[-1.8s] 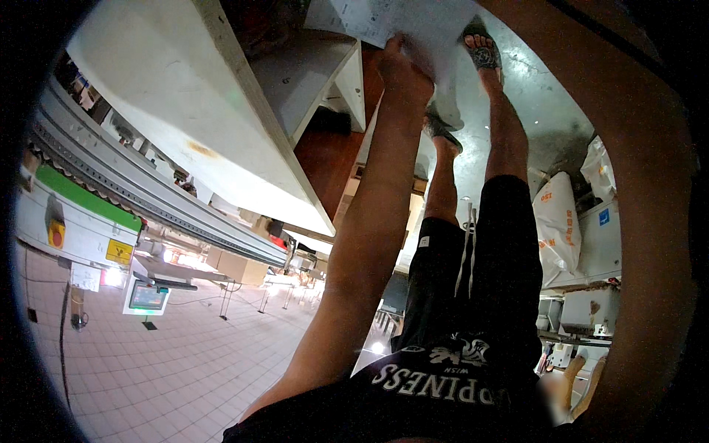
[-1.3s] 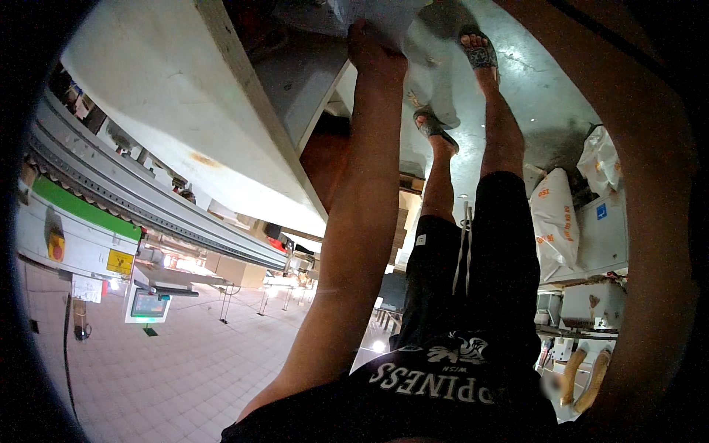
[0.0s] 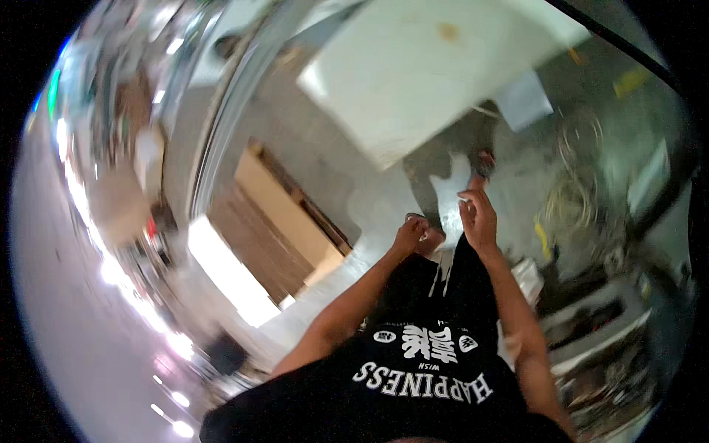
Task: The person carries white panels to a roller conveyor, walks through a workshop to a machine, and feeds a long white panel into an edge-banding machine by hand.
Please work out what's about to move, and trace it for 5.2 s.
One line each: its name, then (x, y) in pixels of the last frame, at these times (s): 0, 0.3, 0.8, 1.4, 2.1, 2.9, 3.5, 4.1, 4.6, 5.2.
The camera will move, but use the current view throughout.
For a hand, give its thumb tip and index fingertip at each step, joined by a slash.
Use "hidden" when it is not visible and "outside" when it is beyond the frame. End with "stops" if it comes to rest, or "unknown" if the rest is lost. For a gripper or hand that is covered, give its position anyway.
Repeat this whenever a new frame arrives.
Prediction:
long white panel: (251, 303) (251, 303) (251, 303) (251, 303) (230, 317) (167, 307) (107, 290) (137, 214) (177, 140) (167, 104)
left hand: (423, 223)/(425, 222) (352, 259)/(354, 256) (338, 281)/(344, 280) (293, 289)/(303, 297) (285, 266)/(288, 258) (250, 259)/(233, 249) (176, 275)/(156, 292) (217, 240)/(185, 205) (201, 189)/(179, 158) (186, 157)/(168, 134)
right hand: (462, 201)/(463, 195) (391, 243)/(395, 233) (342, 224)/(344, 211) (343, 211)/(356, 198) (293, 267)/(299, 256) (282, 239)/(285, 228) (120, 259)/(113, 229) (161, 147)/(168, 117) (224, 93)/(238, 88) (197, 49)/(228, 39)

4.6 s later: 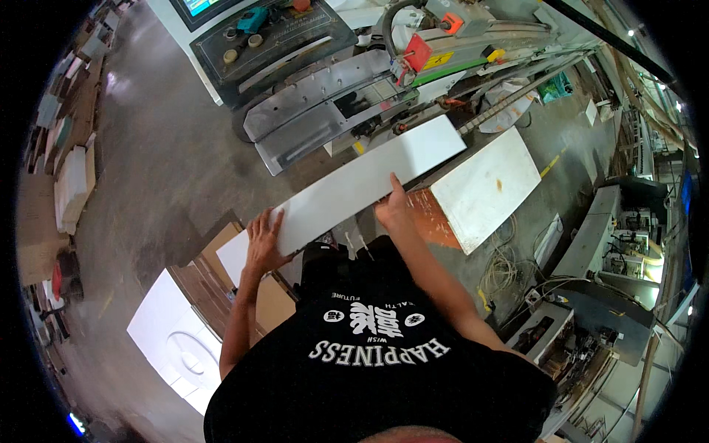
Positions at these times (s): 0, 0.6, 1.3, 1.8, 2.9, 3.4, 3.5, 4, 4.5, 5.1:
long white panel: (346, 190) (301, 139) (303, 128) (324, 119) (346, 109) (364, 103) (367, 102) hidden hidden hidden
left hand: (290, 256)/(282, 209) (245, 212)/(239, 172) (256, 194)/(248, 170) (270, 189)/(260, 162) (304, 158)/(303, 136) (346, 130)/(330, 111) (337, 134)/(324, 115) (302, 146)/(292, 129) stops
right hand: (393, 173)/(384, 173) (370, 117)/(371, 123) (382, 107)/(377, 118) (404, 100)/(394, 112) (400, 148)/(406, 148) (402, 147)/(408, 151) (402, 145)/(409, 150) (408, 146)/(412, 150) stops

